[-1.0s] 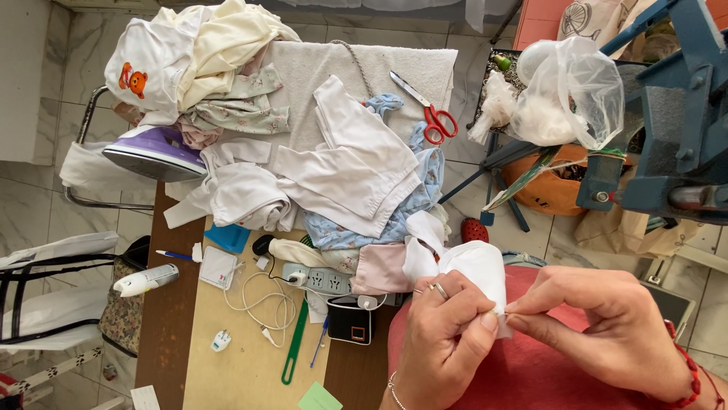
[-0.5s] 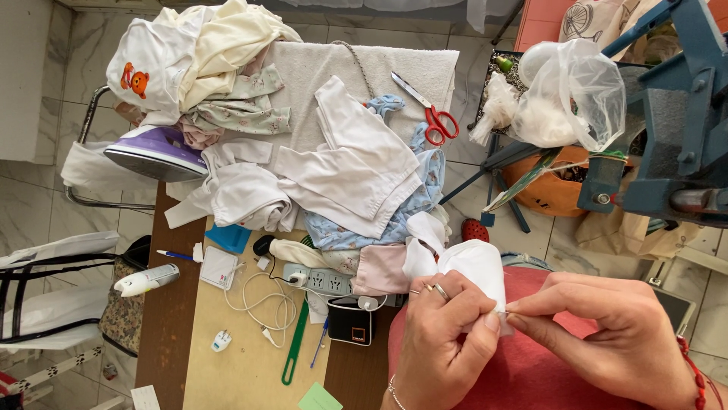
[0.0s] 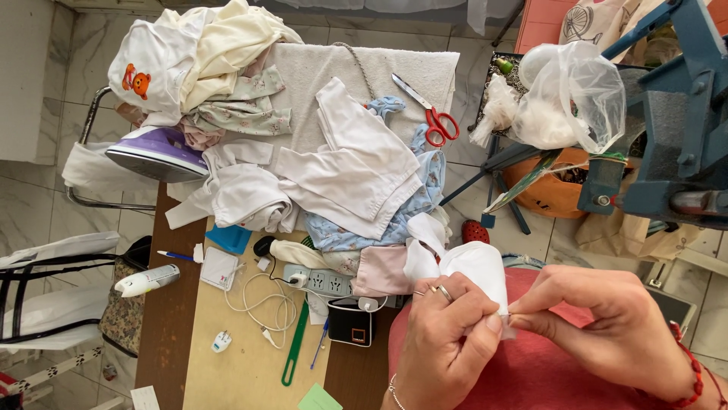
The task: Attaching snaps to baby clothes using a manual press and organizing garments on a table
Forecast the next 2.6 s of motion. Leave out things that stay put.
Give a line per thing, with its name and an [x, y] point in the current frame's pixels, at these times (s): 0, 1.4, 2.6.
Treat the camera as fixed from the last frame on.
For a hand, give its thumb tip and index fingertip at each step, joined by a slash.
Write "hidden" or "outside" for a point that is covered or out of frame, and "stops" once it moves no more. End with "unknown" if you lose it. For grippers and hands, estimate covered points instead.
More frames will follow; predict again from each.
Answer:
left hand: [493, 314]/[495, 322] [497, 329]/[501, 356] [492, 320]/[499, 345]
right hand: [513, 322]/[518, 323] [524, 297]/[508, 323] [521, 324]/[506, 317]

